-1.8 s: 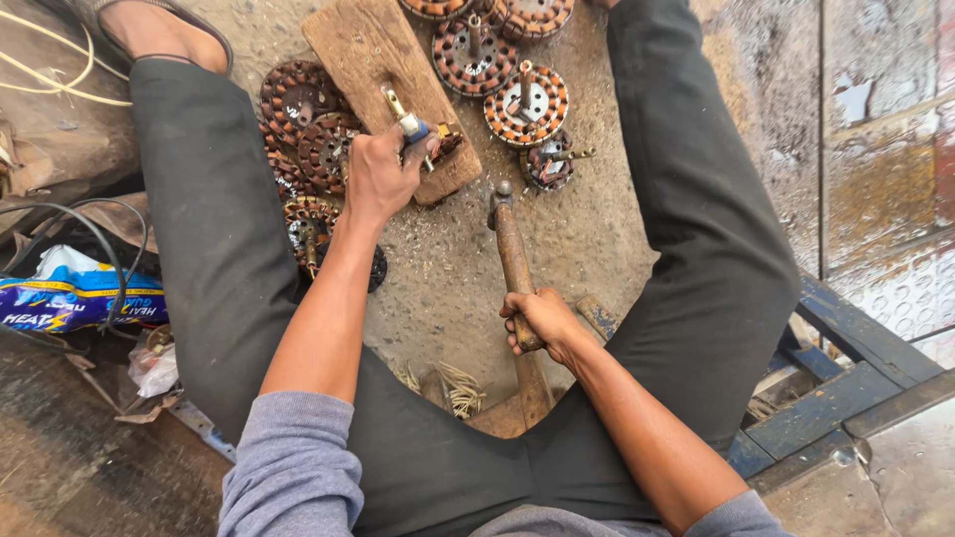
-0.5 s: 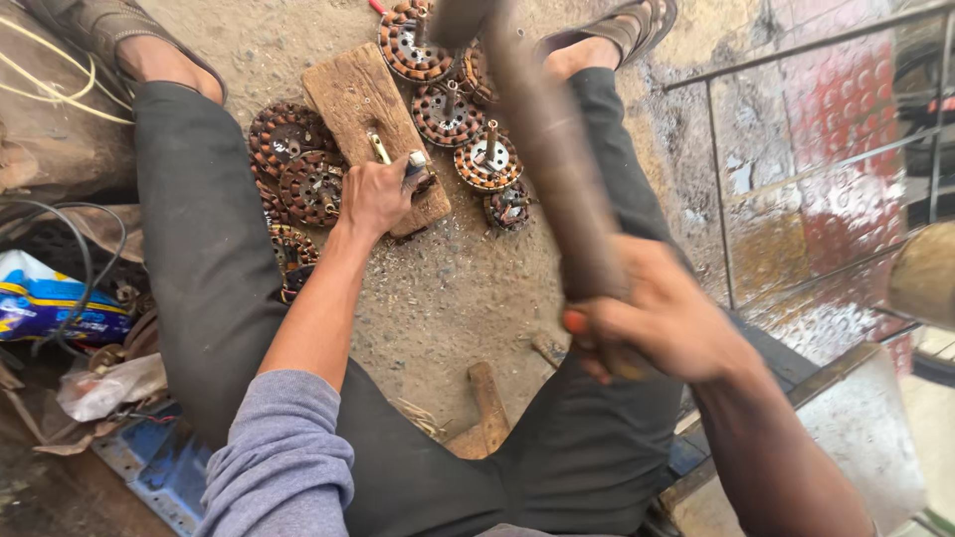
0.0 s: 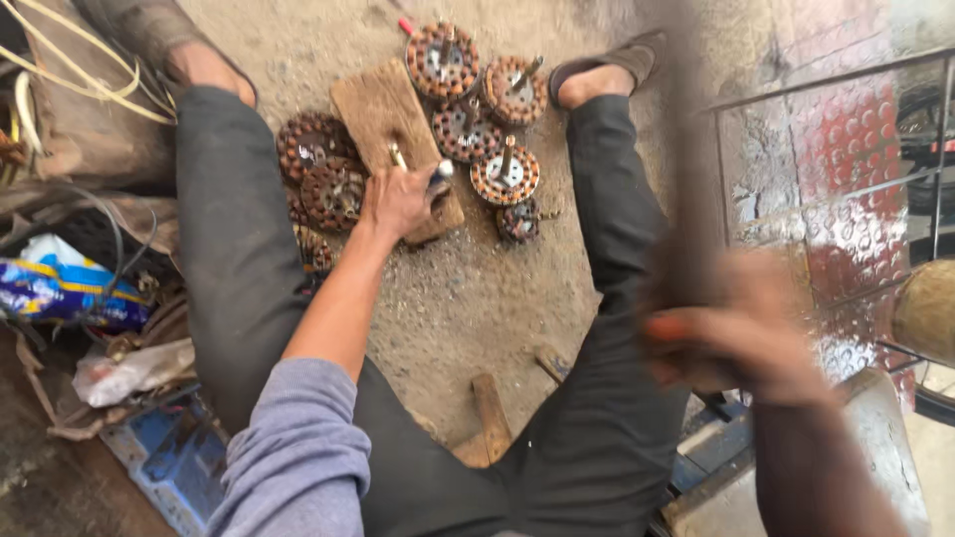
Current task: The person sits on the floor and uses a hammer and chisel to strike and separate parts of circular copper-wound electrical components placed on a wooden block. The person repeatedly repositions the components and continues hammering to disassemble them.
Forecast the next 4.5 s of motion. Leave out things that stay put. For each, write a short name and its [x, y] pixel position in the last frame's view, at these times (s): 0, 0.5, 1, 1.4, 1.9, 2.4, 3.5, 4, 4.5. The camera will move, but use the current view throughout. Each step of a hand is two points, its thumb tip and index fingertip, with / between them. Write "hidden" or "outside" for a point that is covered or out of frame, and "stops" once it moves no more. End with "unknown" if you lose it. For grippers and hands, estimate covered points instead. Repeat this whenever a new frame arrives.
wooden-handled ball-peen hammer: [689, 164] [513, 337] [472, 212] [501, 243] [496, 252] [490, 262] [487, 264] [490, 255] [590, 150]
blue-handled chisel: [439, 182] [429, 184] [420, 175] [386, 122] [421, 161] [415, 140] [432, 151] [433, 151] [444, 159]
copper-wound stator with yellow rim and shaft: [436, 195] [436, 195] [436, 195] [436, 195] [442, 172] [442, 169] [445, 169] stops
left hand: [439, 184]/[435, 174] [423, 185]/[425, 160] [422, 171]/[411, 171] [409, 116]/[419, 129] [429, 181]/[415, 175] [426, 140]/[419, 126] [448, 158]/[442, 151] stops
right hand: [651, 314]/[638, 291] [536, 370]/[532, 368] [506, 300]/[506, 286] [513, 307]/[514, 302] [504, 305]/[507, 309] [500, 314]/[506, 315] [496, 316]/[501, 313] [501, 309]/[504, 312] [545, 310]/[553, 303]

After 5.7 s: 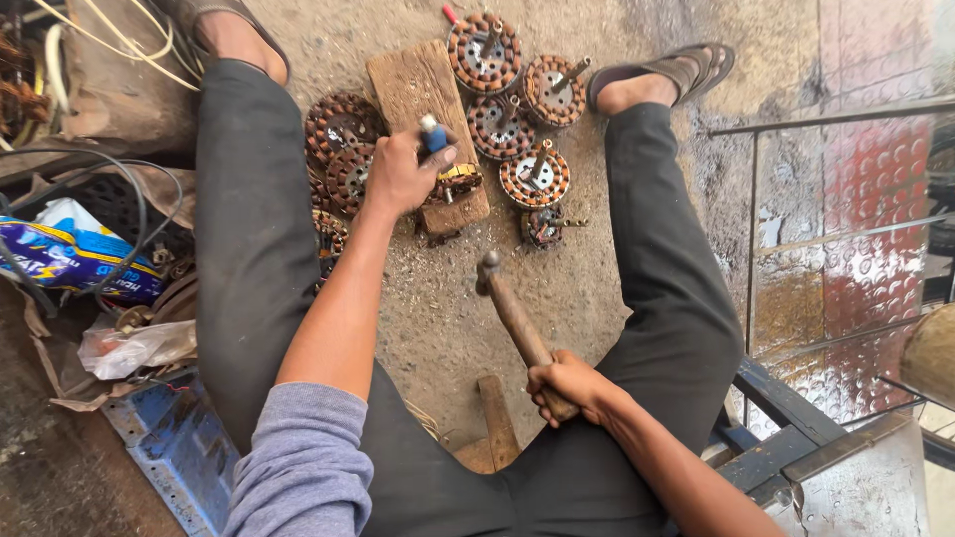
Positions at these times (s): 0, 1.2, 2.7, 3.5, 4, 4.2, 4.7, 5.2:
wooden-handled ball-peen hammer: [518, 325] [912, 320] [506, 304] [559, 241] [624, 189] [933, 249] [548, 284] [516, 194]
blue-handled chisel: [436, 145] [461, 179] [434, 150] [457, 167] [458, 168] [463, 171] [442, 148] [428, 142]
left hand: [457, 150]/[450, 140] [454, 178]/[461, 178] [450, 147]/[440, 149] [466, 170]/[463, 153] [457, 166]/[454, 164] [458, 169]/[458, 164] [449, 158]/[441, 155] [439, 151]/[431, 150]
right hand: [534, 380]/[537, 386] [676, 347]/[676, 325] [510, 348]/[510, 358] [564, 326]/[566, 330] [635, 338]/[643, 331] [653, 311]/[656, 294] [558, 365]/[560, 361] [532, 289]/[535, 286]

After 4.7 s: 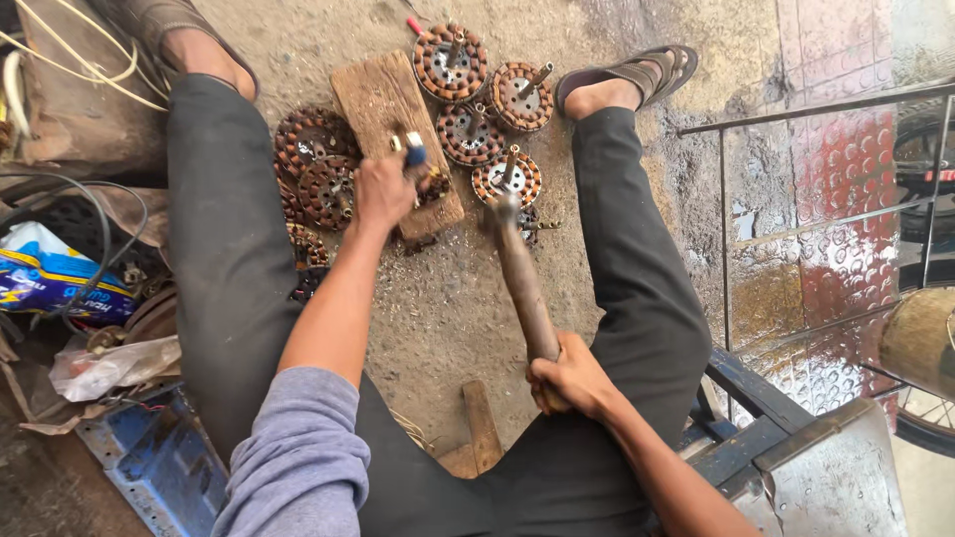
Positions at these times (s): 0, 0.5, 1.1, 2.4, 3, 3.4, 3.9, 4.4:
wooden-handled ball-peen hammer: [522, 286] [487, 199] [485, 264] [489, 260] [548, 221] [515, 229] [500, 298] [502, 331]
blue-handled chisel: [415, 157] [400, 151] [421, 164] [422, 151] [417, 163] [425, 185] [425, 185] [408, 150]
left hand: [422, 166]/[414, 163] [412, 159]/[404, 159] [422, 178]/[402, 165] [438, 162]/[429, 153] [425, 175]/[418, 170] [434, 181]/[428, 178] [417, 183]/[421, 181] [421, 158]/[419, 157]
right hand: [534, 365]/[536, 361] [506, 291]/[508, 289] [494, 315]/[493, 319] [499, 316]/[498, 315] [578, 328]/[567, 316] [553, 341]/[557, 323] [529, 379]/[529, 372] [516, 386]/[519, 391]

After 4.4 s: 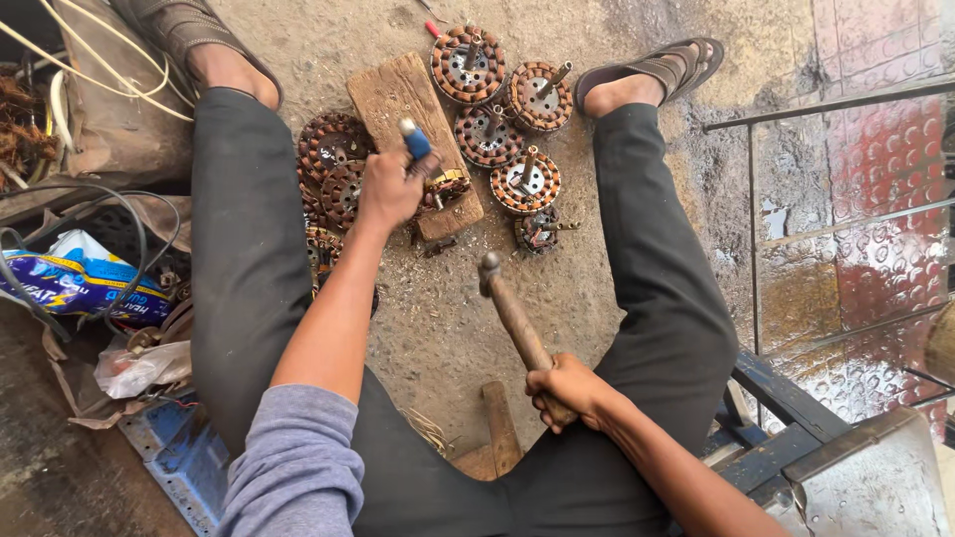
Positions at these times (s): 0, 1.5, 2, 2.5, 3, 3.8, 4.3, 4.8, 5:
wooden-handled ball-peen hammer: [516, 328] [502, 325] [499, 307] [520, 264] [539, 225] [550, 235] [519, 228] [494, 222] [471, 214]
blue-handled chisel: [421, 149] [415, 157] [431, 165] [436, 172] [447, 184] [447, 177] [438, 169] [429, 163] [421, 171]
left hand: [434, 157]/[432, 156] [430, 159]/[413, 176] [449, 169]/[446, 161] [447, 179]/[445, 166] [447, 176]/[446, 170] [421, 180]/[444, 154] [425, 172]/[432, 160] [426, 178]/[419, 172] [424, 175]/[415, 179]
right hand: [530, 383]/[534, 387] [517, 374]/[525, 378] [516, 355]/[524, 360] [545, 347]/[551, 349] [569, 324]/[582, 310] [545, 349]/[547, 334] [515, 310]/[519, 300] [499, 305]/[504, 294] [503, 298]/[506, 290]

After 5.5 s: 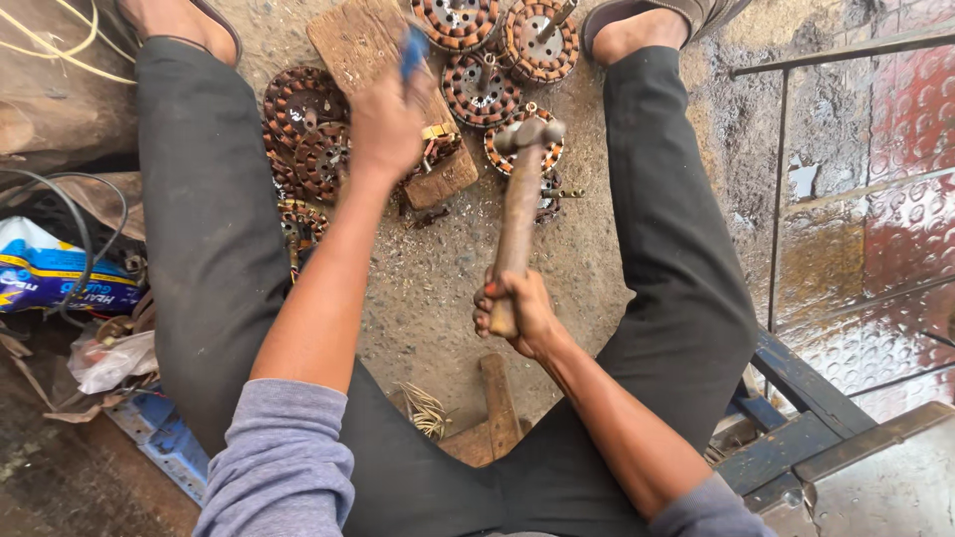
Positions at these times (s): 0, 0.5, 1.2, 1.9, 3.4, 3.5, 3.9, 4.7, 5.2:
wooden-handled ball-peen hammer: [519, 216] [489, 245] [490, 247] [499, 245] [499, 239] [510, 235] [492, 210] [546, 301] [538, 257]
blue-handled chisel: [410, 63] [383, 120] [385, 134] [364, 137] [408, 119] [413, 120] [427, 127] [403, 116] [408, 125]
left hand: [420, 84]/[417, 95] [413, 152]/[390, 136] [410, 165]/[396, 139] [401, 163]/[377, 161] [424, 130]/[423, 119] [424, 133]/[421, 122] [429, 140]/[430, 139] [424, 129]/[409, 145] [422, 137]/[415, 134]
right hand: [497, 292]/[493, 288] [494, 298]/[489, 296] [497, 297]/[490, 297] [496, 291]/[490, 291] [493, 300]/[495, 302] [511, 299]/[511, 302] [510, 340]/[526, 318] [564, 366]/[567, 366] [570, 370]/[569, 367]

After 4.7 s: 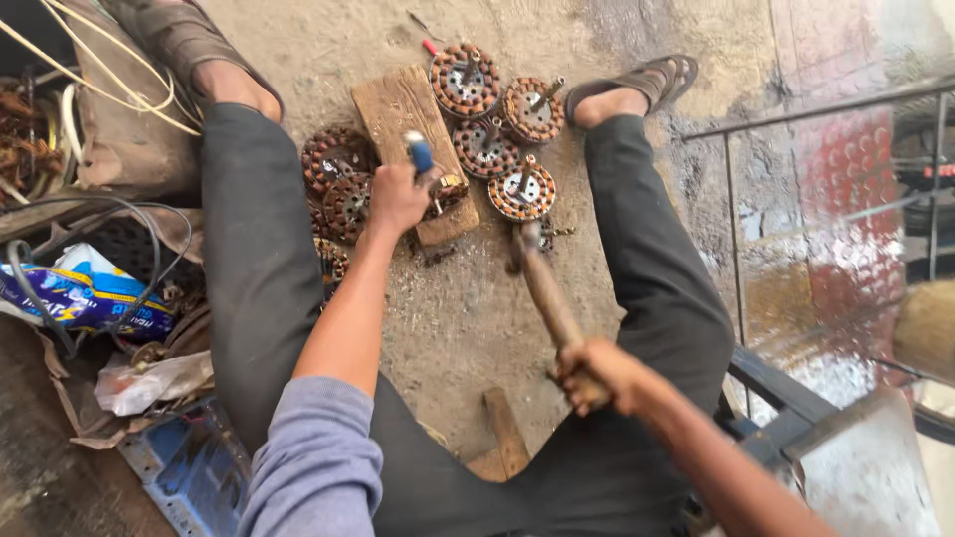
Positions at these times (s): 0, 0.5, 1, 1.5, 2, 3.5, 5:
wooden-handled ball-peen hammer: [552, 306] [549, 257] [614, 198] [519, 298] [506, 315] [672, 243] [495, 259]
blue-handled chisel: [422, 157] [429, 162] [443, 186] [434, 162] [421, 144] [459, 175] [441, 150]
left hand: [440, 167]/[426, 181] [441, 171]/[434, 170] [440, 180]/[446, 170] [436, 187]/[431, 170] [443, 152]/[426, 153] [429, 184]/[450, 172] [432, 176]/[423, 167]
right hand: [573, 361]/[574, 363] [583, 348]/[582, 348] [644, 326]/[640, 284] [536, 367]/[539, 366] [522, 362]/[528, 371] [558, 309]/[563, 308] [508, 315]/[512, 322]

